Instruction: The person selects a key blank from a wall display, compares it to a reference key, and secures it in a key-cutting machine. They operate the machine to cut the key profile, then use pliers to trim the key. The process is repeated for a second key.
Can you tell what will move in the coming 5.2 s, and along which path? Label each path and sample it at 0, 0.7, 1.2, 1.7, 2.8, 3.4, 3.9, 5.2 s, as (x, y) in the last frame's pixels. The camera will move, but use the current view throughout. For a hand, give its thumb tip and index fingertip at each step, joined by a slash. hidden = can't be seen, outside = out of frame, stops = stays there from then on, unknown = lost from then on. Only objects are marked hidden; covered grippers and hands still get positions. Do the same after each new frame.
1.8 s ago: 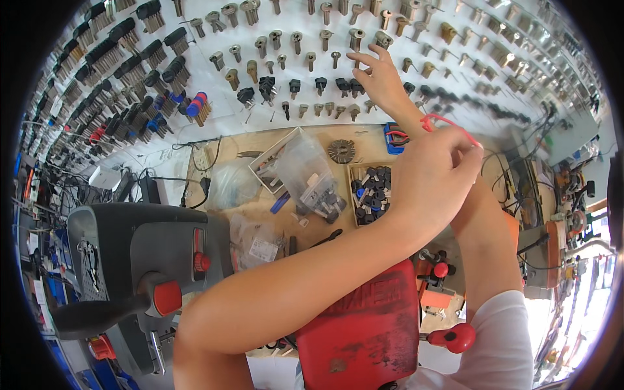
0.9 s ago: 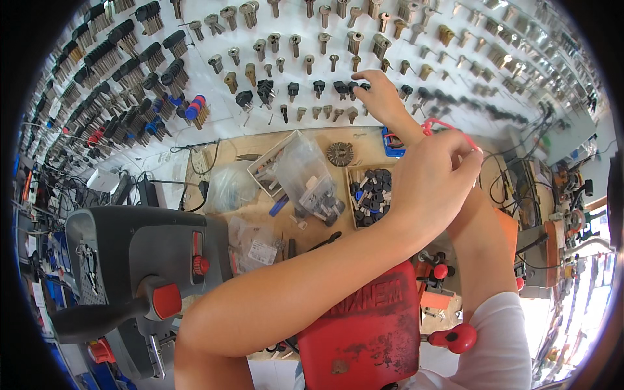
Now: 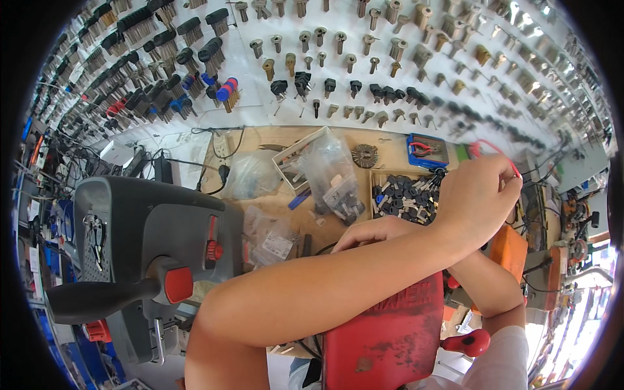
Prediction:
keys on a red cord loop: (495, 153) (499, 153) (496, 150) hidden (130, 108) (126, 102) (128, 101) hidden
right hand: (353, 262)/(335, 259) (357, 246)/(345, 249) (360, 244)/(350, 246) (404, 220)/(393, 209) (288, 52)/(304, 50) (291, 49)/(302, 48) (292, 49)/(297, 52) outside

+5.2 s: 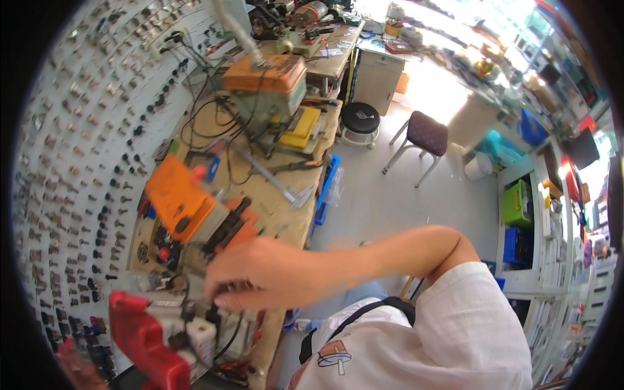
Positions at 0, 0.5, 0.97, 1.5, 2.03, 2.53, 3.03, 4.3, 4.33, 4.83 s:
keys on a red cord loop: hidden (392, 120) (391, 60) (363, 52) (363, 49) (356, 47) (355, 46) (360, 51) stops
right hand: (235, 296)/(231, 286) (407, 130)/(406, 138) (397, 63)/(399, 67) (361, 54)/(360, 51) (365, 58)/(360, 52) (367, 45)/(367, 47) (366, 45)/(365, 48) (364, 51)/(362, 46) (365, 52)/(363, 47) (368, 57)/(363, 51)

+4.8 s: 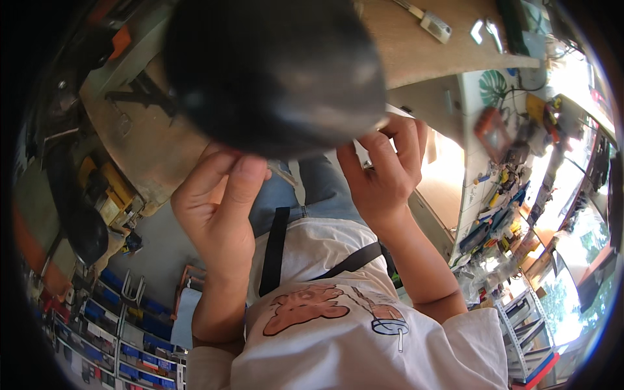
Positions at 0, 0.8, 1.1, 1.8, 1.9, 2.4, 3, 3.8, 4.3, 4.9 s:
keys on a red cord loop: (278, 173) (241, 160) (242, 159) (250, 164) (248, 165) (243, 167) (243, 167) (244, 166) (277, 184) (286, 176)
round-headed silver key blank: hidden (317, 100) (314, 94) (292, 86) (291, 92) stops
round-headed silver key blank: (307, 51) (307, 51) (307, 51) (307, 51) (307, 51) (310, 84) (326, 92) hidden hidden hidden
small round-headed key blank: (357, 31) (357, 31) (357, 31) (357, 31) (357, 31) (357, 31) (357, 31) (357, 31) (393, 63) (401, 54)
left hand: (245, 160)/(258, 145) (230, 167)/(240, 157) (231, 167)/(244, 156) (235, 172)/(250, 160) (238, 174)/(250, 163) (235, 177)/(243, 164) unknown
right hand: (344, 133)/(351, 111) (338, 120)/(333, 126) (337, 124)/(326, 127) (312, 124)/(313, 118) (331, 130)/(333, 112) (329, 127)/(323, 97) (367, 114)/(353, 121) (386, 85)/(389, 56) (412, 87)/(405, 57) (413, 72)/(414, 59)

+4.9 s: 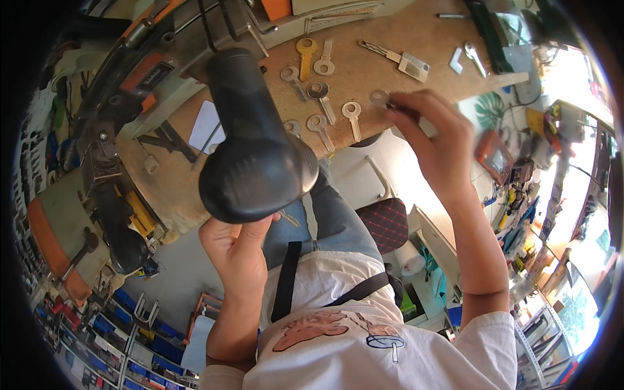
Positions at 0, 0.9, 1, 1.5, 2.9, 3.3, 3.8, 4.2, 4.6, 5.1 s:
keys on a red cord loop: (285, 215) (265, 222) (253, 217) (262, 210) (241, 230) (209, 233) (218, 222) (225, 217) (233, 213) (198, 264)
round-headed silver key blank: (325, 62) (336, 66) (331, 66) hidden hidden hidden hidden (393, 93) stops
left hand: (255, 206)/(269, 187) (237, 212)/(255, 201) (233, 211)/(252, 203) (243, 212)/(258, 202) (230, 239)/(242, 225) (199, 242)/(212, 227) (210, 228)/(221, 219) (219, 222)/(230, 214) (226, 219)/(237, 209) (197, 271)/(200, 265)
right hand: (395, 114)/(394, 102) (363, 70)/(344, 49) (363, 63)/(346, 49) (342, 72)/(336, 62) (310, 64)/(319, 52) (332, 75)/(330, 56) (346, 189)/(348, 174) (365, 167)/(370, 158) (372, 136)/(365, 148) (351, 180)/(345, 198)

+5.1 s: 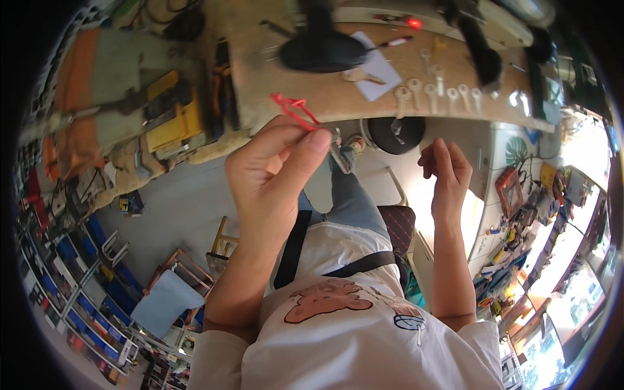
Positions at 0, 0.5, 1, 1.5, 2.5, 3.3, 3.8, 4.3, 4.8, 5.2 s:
keys on a red cord loop: (323, 134) (123, 237) (68, 251) (36, 241) (35, 197) (37, 190) (40, 185) (44, 179) stops
left hand: (320, 139)/(321, 137) (125, 244)/(129, 243) (69, 255)/(71, 253) (36, 242)/(38, 240) (35, 197)/(35, 196) (36, 193)/(38, 193) (38, 189)/(40, 187) (44, 181)/(45, 180) stops
right hand: (437, 140)/(425, 155) (194, 217)/(202, 224) (115, 216)/(117, 213) (54, 193)/(51, 190) (30, 193)/(32, 190) (31, 198)/(33, 195) unknown

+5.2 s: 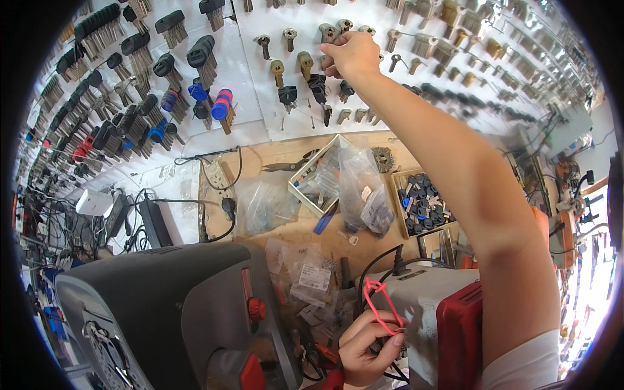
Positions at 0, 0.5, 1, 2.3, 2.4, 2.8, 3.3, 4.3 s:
keys on a red cord loop: (396, 328) (395, 327) (394, 327) (396, 327) (395, 328) (392, 325) (394, 326) outside
left hand: (396, 332)/(394, 330) (397, 332)/(394, 329) (396, 333)/(394, 329) (398, 331)/(396, 329) (398, 331)/(396, 329) (396, 329)/(394, 326) (397, 330)/(395, 328) outside
right hand: (323, 48)/(328, 55) (328, 51)/(327, 56) (329, 52)/(325, 58) (291, 57)/(298, 60) (284, 56)/(296, 60) (293, 48)/(298, 54) (295, 61)/(297, 65) outside

